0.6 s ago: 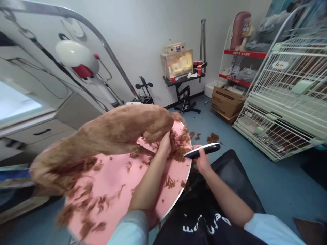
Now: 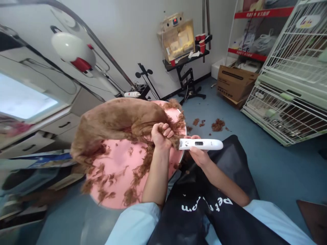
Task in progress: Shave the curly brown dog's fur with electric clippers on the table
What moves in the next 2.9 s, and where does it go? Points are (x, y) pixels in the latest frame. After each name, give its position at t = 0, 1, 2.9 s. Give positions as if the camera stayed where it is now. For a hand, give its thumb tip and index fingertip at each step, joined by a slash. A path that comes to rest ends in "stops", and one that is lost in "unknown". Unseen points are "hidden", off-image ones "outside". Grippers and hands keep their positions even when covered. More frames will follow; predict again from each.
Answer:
white and black electric clippers: (201, 144) (189, 143) (202, 143)
left hand: (162, 123)/(160, 128) (159, 131)/(157, 138) unknown
right hand: (191, 147)/(194, 139) (186, 144)/(185, 143) (202, 145)/(198, 142)

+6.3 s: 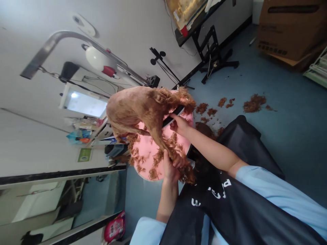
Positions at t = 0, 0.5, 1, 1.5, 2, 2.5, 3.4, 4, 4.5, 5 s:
white and black electric clippers: (173, 116) (170, 119) (169, 130) (172, 134) (173, 130) (176, 137) (186, 127) (169, 127) (164, 135) (169, 136)
left hand: (165, 145)/(171, 163) (164, 147)/(170, 165) (165, 147)/(175, 162) (167, 149)/(180, 149) (165, 151)/(180, 152) (165, 149)/(179, 149) (167, 142)/(174, 143) (164, 155)/(170, 162) (154, 162)/(166, 173) (161, 166)/(167, 175)
right hand: (165, 115)/(171, 119) (163, 117)/(169, 121) (161, 126)/(167, 131) (162, 132)/(169, 134) (164, 130)/(171, 132) (168, 137)/(175, 138) (176, 129)/(181, 132) (164, 124)/(168, 129) (161, 126)/(166, 135) unknown

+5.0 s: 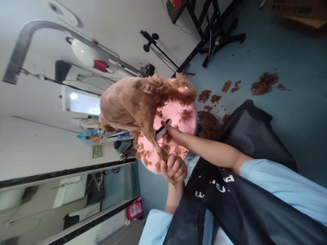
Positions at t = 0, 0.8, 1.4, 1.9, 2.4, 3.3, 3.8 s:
white and black electric clippers: (168, 130) (176, 132) (187, 122) (187, 127) (185, 127) (129, 100) (125, 108)
partly shaved brown dog: (130, 101) (128, 102) (125, 99) (120, 102) (119, 103) (121, 102) (128, 94)
left hand: (162, 163)/(170, 169) (174, 164)/(177, 167) (187, 153)/(186, 143) (186, 147)/(185, 143) (190, 147)/(189, 144) (195, 144)/(195, 145) (207, 142)/(207, 136)

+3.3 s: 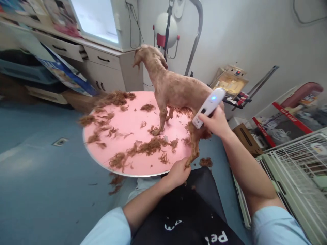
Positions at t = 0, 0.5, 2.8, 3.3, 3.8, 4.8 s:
white and black electric clippers: (208, 108) (188, 100) hidden (193, 128) (197, 170) (189, 118)
partly shaved brown dog: (179, 91) (180, 91) (189, 89) (188, 89) (186, 90) (183, 91)
left hand: (188, 167)/(189, 168) (196, 173)/(198, 169) (191, 189)/(200, 179) (194, 192)/(201, 180) (198, 191)/(203, 185) (195, 190)/(199, 180)
right hand: (199, 115)/(203, 111) (186, 112)/(190, 106) unknown

